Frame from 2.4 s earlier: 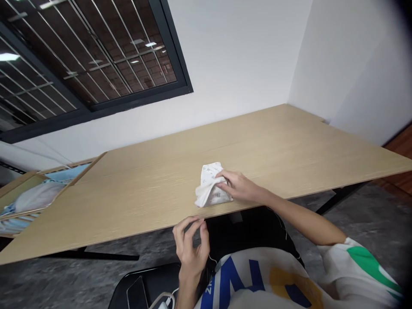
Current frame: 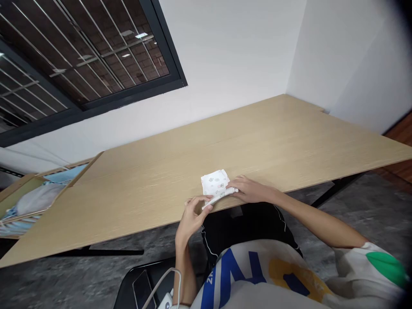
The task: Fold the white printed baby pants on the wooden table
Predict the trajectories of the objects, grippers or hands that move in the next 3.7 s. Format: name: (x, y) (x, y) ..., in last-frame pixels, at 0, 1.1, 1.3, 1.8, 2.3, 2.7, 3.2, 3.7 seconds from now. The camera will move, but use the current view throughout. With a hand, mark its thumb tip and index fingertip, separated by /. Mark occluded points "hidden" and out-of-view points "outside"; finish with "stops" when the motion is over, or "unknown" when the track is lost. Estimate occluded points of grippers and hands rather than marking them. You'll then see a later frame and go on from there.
white printed baby pants: (217, 188) (214, 181) (214, 181) (215, 177) stops
left hand: (210, 205)/(210, 201) (215, 189)/(211, 179) (214, 191)/(209, 182) (206, 186)/(207, 179) (215, 190)/(207, 182) (223, 193)/(218, 188) (223, 193)/(216, 183) (207, 185)/(205, 185)
right hand: (231, 194)/(225, 193) (219, 189)/(212, 176) (222, 190)/(214, 175) (226, 176)/(214, 169) (211, 160)/(209, 149) (205, 190)/(197, 186) (211, 173)/(206, 165) (213, 171)/(212, 166)

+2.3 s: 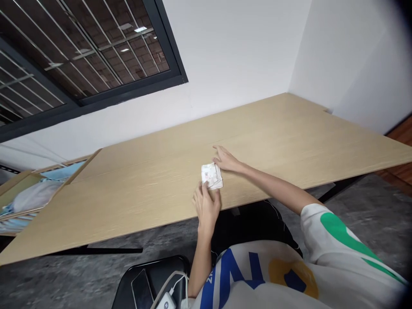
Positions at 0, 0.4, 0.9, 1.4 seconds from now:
left hand: (216, 190)/(208, 182) (224, 193)/(219, 187) (224, 192)/(217, 183) (207, 184)/(205, 184)
right hand: (211, 159)/(210, 148) (206, 190)/(197, 185) (212, 172)/(206, 164) (214, 170)/(213, 165)

